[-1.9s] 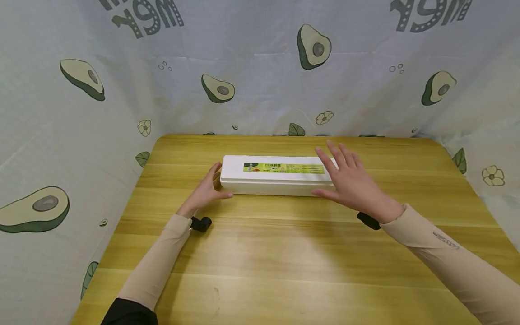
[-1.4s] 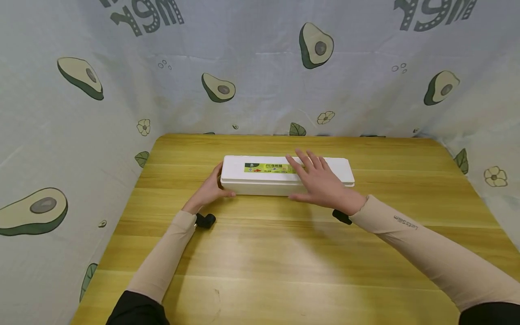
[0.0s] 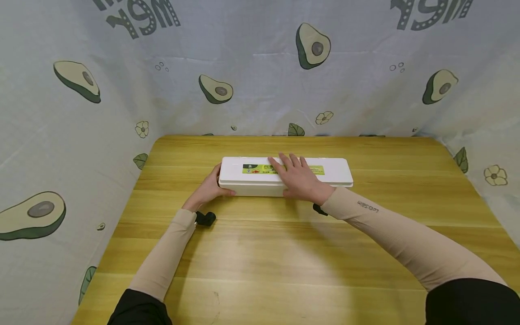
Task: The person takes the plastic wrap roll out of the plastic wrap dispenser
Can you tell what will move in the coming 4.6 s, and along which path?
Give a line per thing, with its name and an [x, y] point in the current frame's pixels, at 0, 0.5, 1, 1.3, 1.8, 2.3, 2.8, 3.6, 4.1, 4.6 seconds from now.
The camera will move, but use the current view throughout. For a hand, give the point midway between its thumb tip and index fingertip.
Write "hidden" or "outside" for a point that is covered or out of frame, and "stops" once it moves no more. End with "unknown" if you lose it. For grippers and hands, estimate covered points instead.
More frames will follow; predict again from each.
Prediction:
white dispenser lid with green label: [286, 171] [286, 170] [286, 167] [286, 167] [285, 167] [285, 167] [285, 158] [336, 147] [377, 161] [400, 182]
right hand: [286, 175] [285, 175] [285, 172] [285, 172] [284, 173] [285, 172] [286, 163] [337, 144] [380, 156] [409, 178]

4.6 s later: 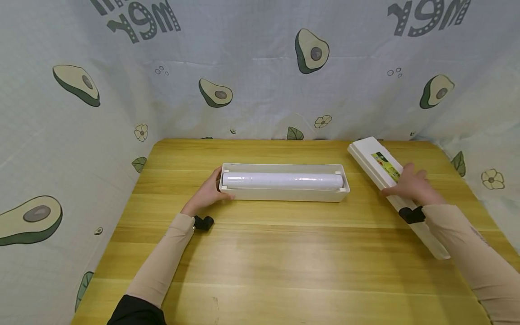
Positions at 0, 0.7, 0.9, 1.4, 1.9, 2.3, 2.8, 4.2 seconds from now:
right hand: [407, 181] [408, 189] [408, 185] [399, 152] [362, 156] [338, 175] [335, 180] [333, 182]

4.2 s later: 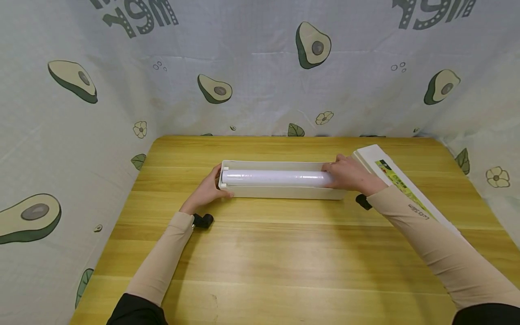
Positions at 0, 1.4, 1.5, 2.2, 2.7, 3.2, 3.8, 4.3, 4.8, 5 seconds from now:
plastic wrap roll: [283, 178] [282, 176] [282, 176] [281, 175] [281, 176] [283, 173] [317, 151] [346, 147] [351, 163] [347, 168]
right hand: [334, 180] [330, 176] [330, 175] [321, 175] [319, 177] [321, 178] [354, 168] [379, 172] [385, 186] [381, 192]

